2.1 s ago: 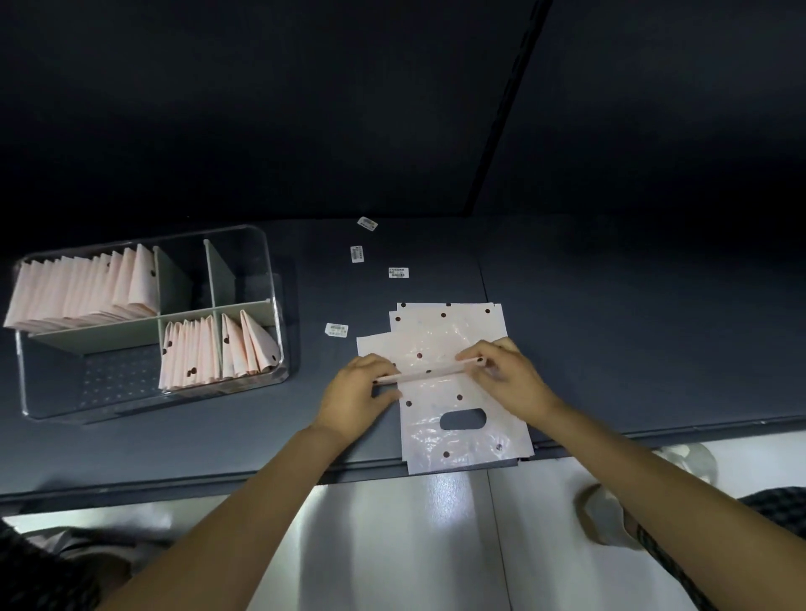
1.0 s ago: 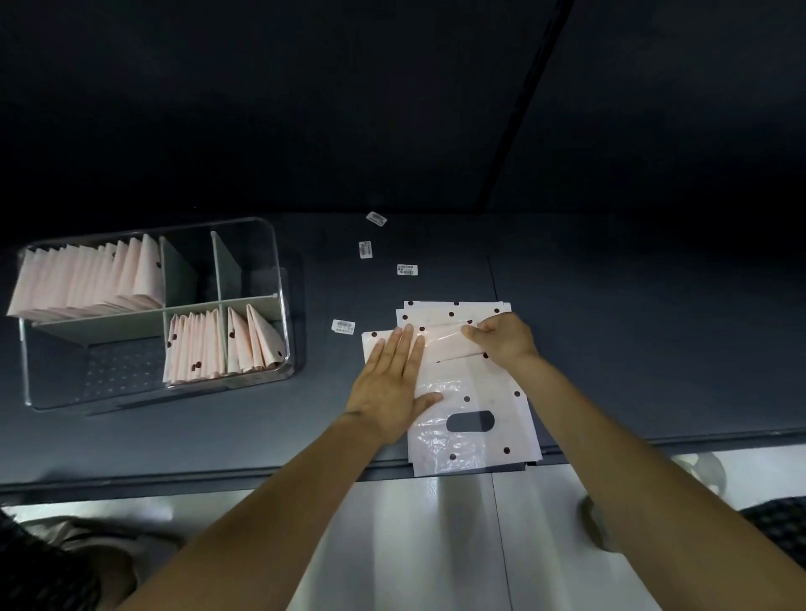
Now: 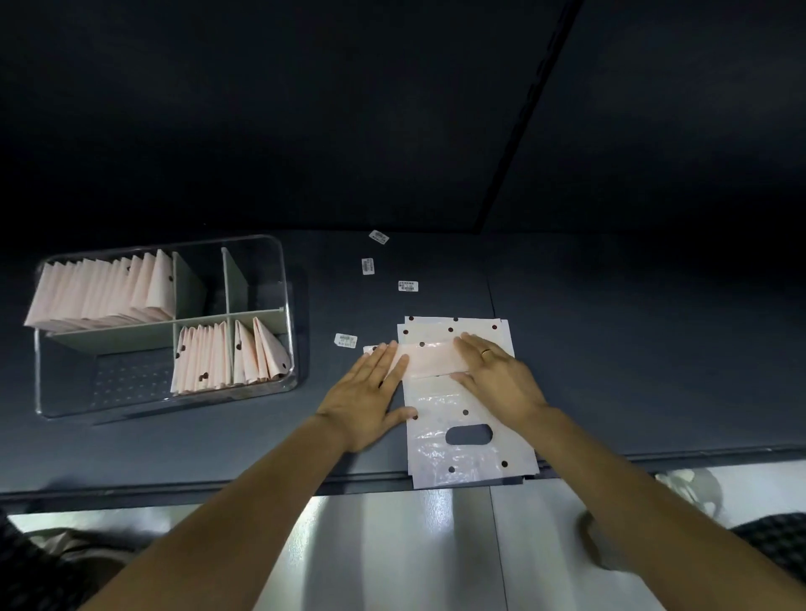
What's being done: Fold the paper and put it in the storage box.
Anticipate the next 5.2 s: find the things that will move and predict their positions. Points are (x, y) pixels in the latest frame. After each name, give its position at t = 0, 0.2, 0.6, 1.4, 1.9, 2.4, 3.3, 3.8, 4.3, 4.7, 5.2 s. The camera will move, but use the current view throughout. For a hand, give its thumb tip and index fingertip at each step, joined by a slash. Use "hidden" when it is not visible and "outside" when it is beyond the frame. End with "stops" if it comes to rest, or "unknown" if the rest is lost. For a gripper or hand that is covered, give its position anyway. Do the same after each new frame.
pink polka-dot plastic bag: (427, 359) (427, 357) (429, 351) (421, 414) (401, 428) (408, 392) (280, 333) (265, 341) (275, 346) stops
left hand: (414, 404)/(403, 347) (419, 393)/(404, 346) (416, 349)/(421, 372) (386, 380)/(398, 382) (387, 384)/(375, 376) (382, 407)/(381, 415) (274, 370)/(269, 362) (241, 366)/(244, 358) (241, 380)/(255, 363) (371, 452)/(380, 420) (418, 517)/(424, 495)
right hand: (457, 367)/(458, 329) (480, 370)/(462, 353) (446, 342)/(447, 336) (433, 380)/(427, 383) (418, 370)/(407, 371) (422, 348)/(418, 344) (285, 324)/(286, 341) (270, 338)/(278, 346) (310, 372)/(305, 366) (475, 503)/(469, 447) (476, 512)/(478, 510)

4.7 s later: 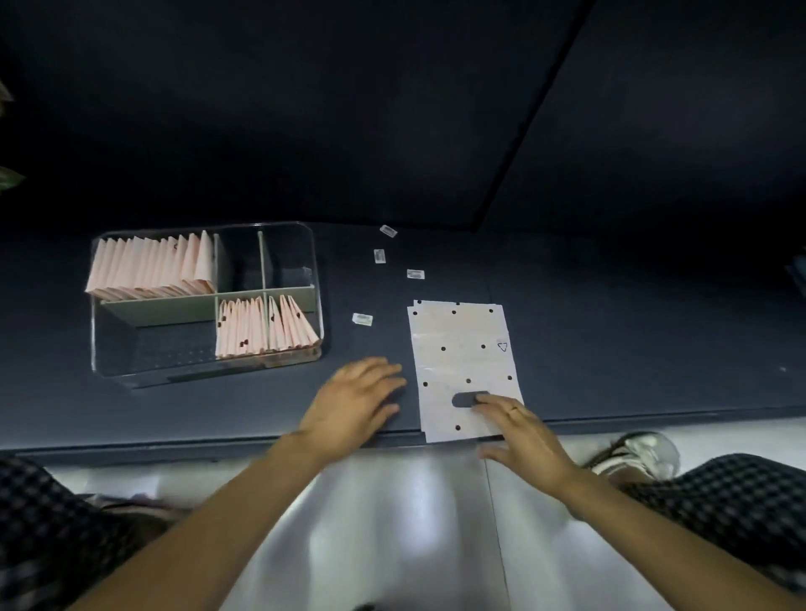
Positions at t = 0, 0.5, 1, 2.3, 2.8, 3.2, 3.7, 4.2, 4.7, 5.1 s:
pink polka-dot plastic bag: (463, 367) (463, 369) (459, 350) (454, 345) (451, 347) (448, 350) (450, 337) stops
left hand: (393, 407)/(399, 381) (430, 467)/(436, 447) (419, 343)/(425, 348) (457, 415)/(445, 362) (448, 398)/(445, 361) (448, 374)/(442, 355) (422, 331)/(422, 339) (429, 312)/(415, 295) (453, 365)/(440, 316) (447, 365)/(442, 317)
right hand: (478, 455)/(471, 409) (479, 463)/(482, 458) (492, 343)/(491, 346) (442, 401)/(442, 367) (491, 388)/(497, 381) (502, 382)/(498, 378) (487, 349)/(490, 340) (488, 320)/(503, 336) (486, 317)/(495, 338) (428, 352)/(439, 313)

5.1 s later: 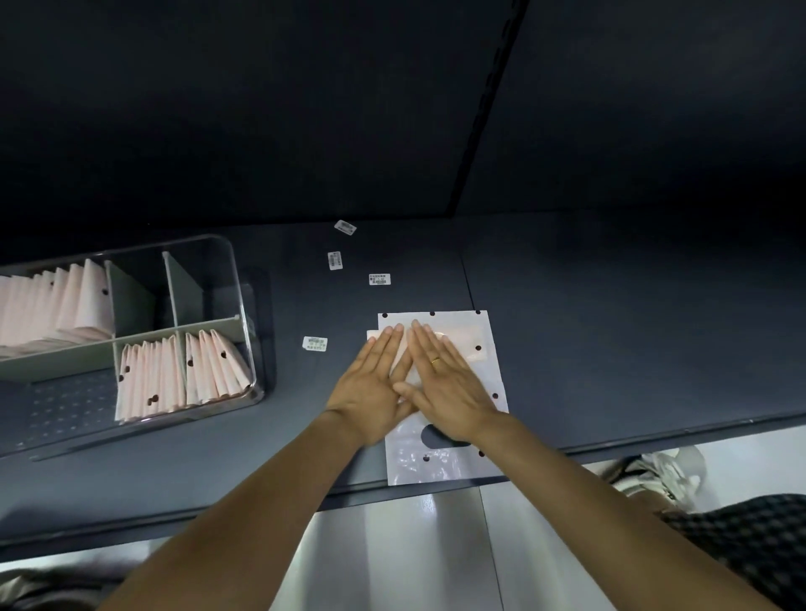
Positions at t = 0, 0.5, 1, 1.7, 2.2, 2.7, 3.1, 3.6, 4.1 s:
pink polka-dot plastic bag: (427, 346) (430, 345) (441, 315) (375, 398) (369, 488) (357, 498) (375, 438) (287, 372) (232, 341)
left hand: (423, 392)/(413, 334) (427, 387)/(414, 332) (419, 310)/(423, 332) (341, 394)/(343, 391) (309, 415)/(321, 442) (350, 423)/(316, 421) (357, 442)/(348, 449) (284, 408)/(280, 397) (238, 401)/(233, 361)
right hand: (398, 380)/(410, 328) (460, 359)/(458, 321) (463, 283)/(466, 264) (396, 390)/(387, 380) (408, 420)/(382, 452) (370, 433)/(355, 446) (394, 386)/(378, 392) (293, 363)/(283, 369) (237, 326)/(239, 329)

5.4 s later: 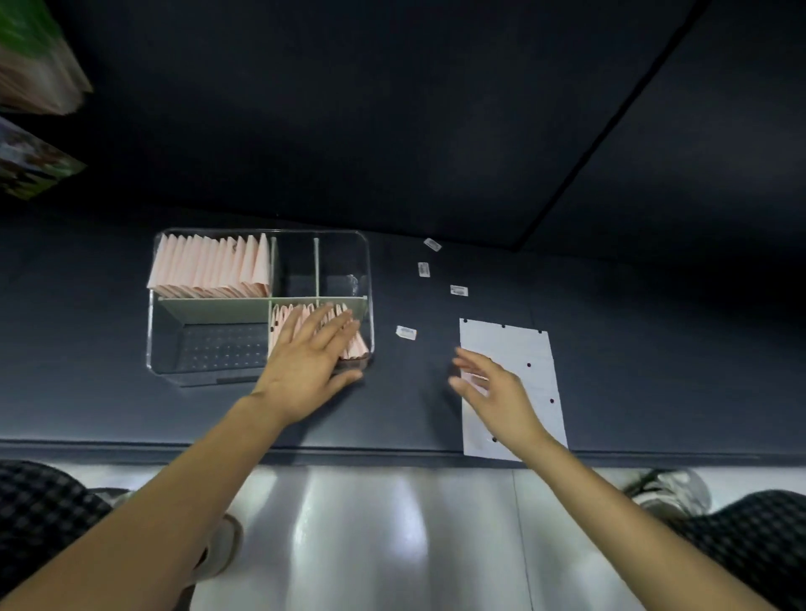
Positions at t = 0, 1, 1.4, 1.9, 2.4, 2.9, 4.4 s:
pink polka-dot plastic bag: (511, 384) (513, 371) (502, 371) (506, 370) (503, 370) (498, 370) (487, 382)
left hand: (362, 368)/(354, 317) (483, 384)/(466, 344) (505, 429)/(504, 378) (502, 433)/(501, 381) (492, 434)/(498, 383) (497, 408)/(499, 382) (496, 388)/(489, 354)
right hand: (448, 381)/(452, 351) (536, 353)/(530, 352) (505, 337)/(500, 342) (504, 320)/(512, 334) (488, 431)/(501, 384) (548, 442)/(546, 422) (532, 382)/(533, 392)

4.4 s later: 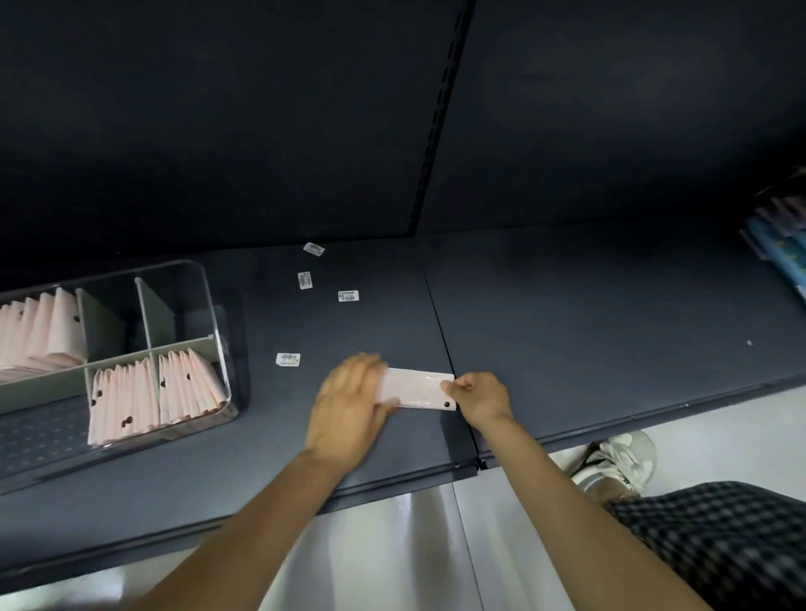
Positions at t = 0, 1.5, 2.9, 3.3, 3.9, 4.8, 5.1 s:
pink polka-dot plastic bag: (404, 388) (396, 388) (331, 411) (308, 482) (303, 481) (237, 384) (245, 343)
left hand: (395, 403)/(382, 366) (404, 445)/(390, 380) (303, 409)/(314, 407) (257, 434)/(263, 444) (286, 428)/(261, 403) (229, 414)/(234, 404) (226, 395)/(211, 362)
right hand: (444, 381)/(449, 391) (403, 416)/(418, 365) (345, 404)/(345, 402) (335, 421)/(311, 432) (292, 420)/(276, 426) (221, 393)/(224, 424) (262, 345)/(260, 352)

